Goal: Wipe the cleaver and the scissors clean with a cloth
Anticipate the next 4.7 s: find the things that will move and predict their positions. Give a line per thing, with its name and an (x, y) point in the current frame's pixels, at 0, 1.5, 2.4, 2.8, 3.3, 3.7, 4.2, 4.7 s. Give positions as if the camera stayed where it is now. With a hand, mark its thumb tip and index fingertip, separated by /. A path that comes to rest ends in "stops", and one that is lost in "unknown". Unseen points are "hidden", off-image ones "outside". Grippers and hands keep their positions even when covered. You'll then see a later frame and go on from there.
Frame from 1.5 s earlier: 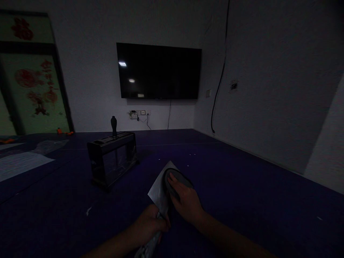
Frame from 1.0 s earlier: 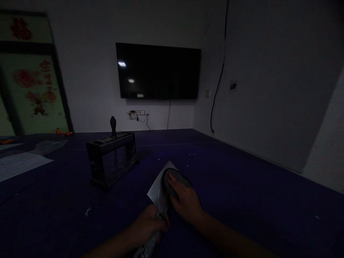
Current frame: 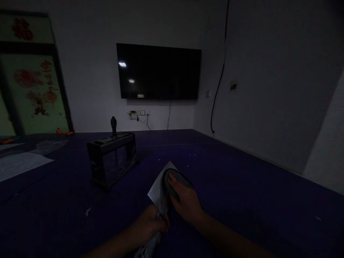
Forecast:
gray and yellow cloth: (175, 183) (175, 184) (175, 183) (174, 185) (168, 195) (169, 194) stops
left hand: (165, 229)/(169, 227) (165, 229)/(168, 226) (164, 229)/(168, 222) (165, 228)/(168, 220) (165, 231)/(172, 214) (164, 230)/(168, 218) (164, 226)/(168, 219) (166, 232)/(169, 225)
right hand: (173, 196)/(166, 179) (173, 196)/(165, 180) (174, 196)/(166, 179) (175, 198)/(164, 182) (173, 221)/(152, 204) (172, 217)/(153, 200) (171, 208)/(157, 190) (171, 211)/(156, 195)

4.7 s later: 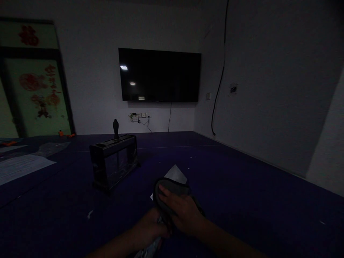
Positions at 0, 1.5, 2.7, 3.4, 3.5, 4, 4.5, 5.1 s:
steel cleaver: (163, 203) (164, 202) (156, 194) (155, 182) (157, 181) (163, 193) (163, 194) (160, 190)
gray and yellow cloth: (173, 195) (180, 184) (180, 188) (180, 187) (179, 187) (181, 187) (180, 185) (176, 183)
left hand: (167, 236)/(171, 228) (166, 239)/(170, 235) (163, 223)/(167, 214) (153, 197)/(155, 195) (155, 195)/(154, 194) (163, 204)/(156, 205) (156, 191)/(159, 206) (150, 183)/(150, 208)
right hand: (173, 214)/(157, 198) (181, 192)/(172, 175) (182, 186)/(179, 173) (181, 183)/(176, 176) (181, 183)/(176, 176) (180, 182)/(175, 179) (178, 184)/(171, 179) (174, 187)/(169, 174)

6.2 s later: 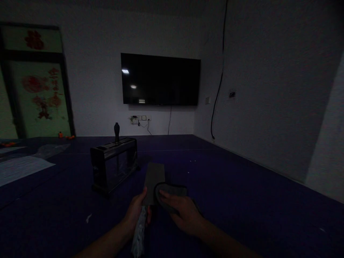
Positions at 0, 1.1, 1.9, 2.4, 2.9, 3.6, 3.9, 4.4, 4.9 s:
steel cleaver: (153, 191) (152, 192) (153, 192) (153, 193) (157, 197) (156, 196) (158, 199) (159, 202) (161, 205)
left hand: (146, 186)/(150, 210) (145, 185)/(150, 210) (147, 187)/(150, 210) (148, 187)/(150, 211) (150, 189)/(152, 214) (150, 188)/(153, 211) (153, 192)/(154, 213) (157, 195)/(156, 214) (159, 198)/(156, 219)
right hand: (173, 215)/(157, 199) (173, 215)/(157, 199) (173, 212)/(159, 198) (173, 212)/(159, 196) (172, 206)/(161, 192) (173, 208)/(161, 192) (174, 206)/(162, 191) (173, 203)/(163, 189) (173, 200)/(165, 184)

